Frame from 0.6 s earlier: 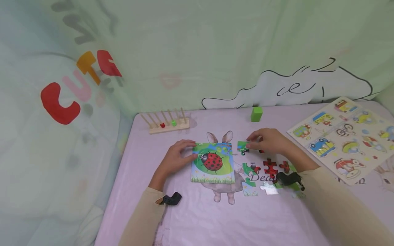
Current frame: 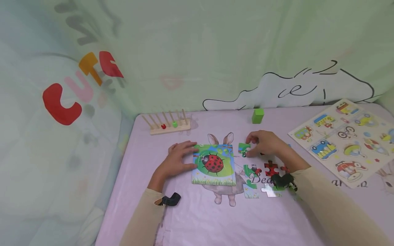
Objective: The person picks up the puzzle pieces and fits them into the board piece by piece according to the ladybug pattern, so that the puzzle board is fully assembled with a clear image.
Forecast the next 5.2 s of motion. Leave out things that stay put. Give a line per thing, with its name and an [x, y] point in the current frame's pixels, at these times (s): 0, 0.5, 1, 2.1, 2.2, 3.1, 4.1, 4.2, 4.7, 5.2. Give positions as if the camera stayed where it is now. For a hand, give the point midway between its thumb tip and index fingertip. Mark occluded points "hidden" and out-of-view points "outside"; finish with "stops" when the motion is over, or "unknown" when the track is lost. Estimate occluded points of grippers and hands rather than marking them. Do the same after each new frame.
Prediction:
green corner puzzle piece with ladybug antenna: [244, 149] [244, 149] [246, 147] [228, 147] [227, 148] [206, 151] [201, 152] stops
right hand: [255, 149] [256, 150] [258, 147] [241, 144] [238, 145] [219, 149] [216, 149] stops

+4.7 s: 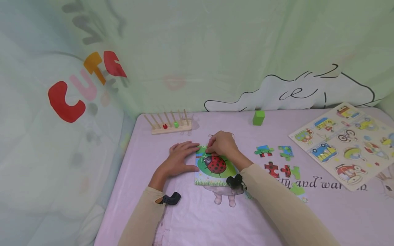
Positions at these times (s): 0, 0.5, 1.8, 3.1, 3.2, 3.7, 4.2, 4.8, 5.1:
blue, green and red edge puzzle piece: [265, 150] [265, 150] [265, 150] [263, 150] [263, 150] [264, 151] [250, 147] [224, 152] [217, 153]
right hand: [216, 151] [217, 151] [264, 143] [274, 149] [274, 149] [275, 150] [262, 147] [236, 152] [231, 151]

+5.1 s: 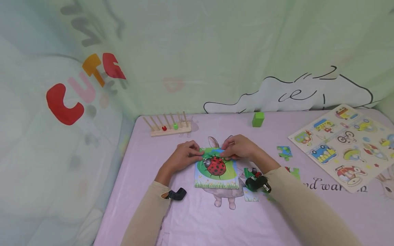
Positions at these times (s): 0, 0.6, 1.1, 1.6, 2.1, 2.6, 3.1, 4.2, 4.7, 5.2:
left hand: [213, 156] [213, 156] [212, 156] [213, 156] [221, 155] stops
right hand: [231, 153] [227, 153] [228, 153] [230, 153] [231, 152] [230, 153] [230, 153] [231, 153] [240, 148] [268, 144]

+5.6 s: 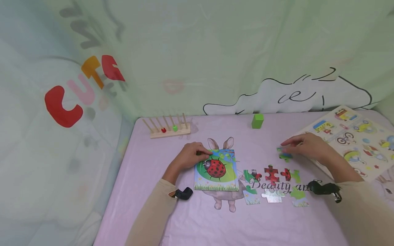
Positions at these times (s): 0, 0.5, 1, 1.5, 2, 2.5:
blue corner puzzle piece with green leaves: [284, 154] [283, 153] [284, 153] [285, 153] [285, 153] [271, 151]
right hand: [289, 147] [292, 151] [293, 151] [295, 153] [295, 151] [278, 145]

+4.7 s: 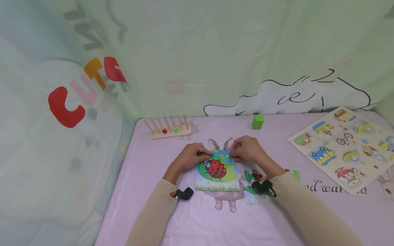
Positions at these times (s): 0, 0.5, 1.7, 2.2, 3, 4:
left hand: [220, 156] [220, 156] [234, 158] [233, 158] [233, 159] [230, 157]
right hand: [240, 154] [239, 156] [238, 157] [238, 157] [238, 159] [250, 164]

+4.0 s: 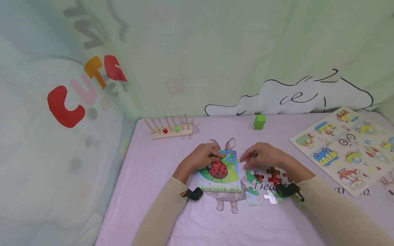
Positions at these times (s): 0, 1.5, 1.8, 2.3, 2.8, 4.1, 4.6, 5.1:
green puzzle piece with ladybug head: [253, 176] [255, 172] [252, 171] [242, 168] [225, 165] [208, 166] stops
left hand: [232, 158] [222, 156] stops
right hand: [252, 164] [265, 170] [263, 167] [252, 164] [237, 162] [222, 165] stops

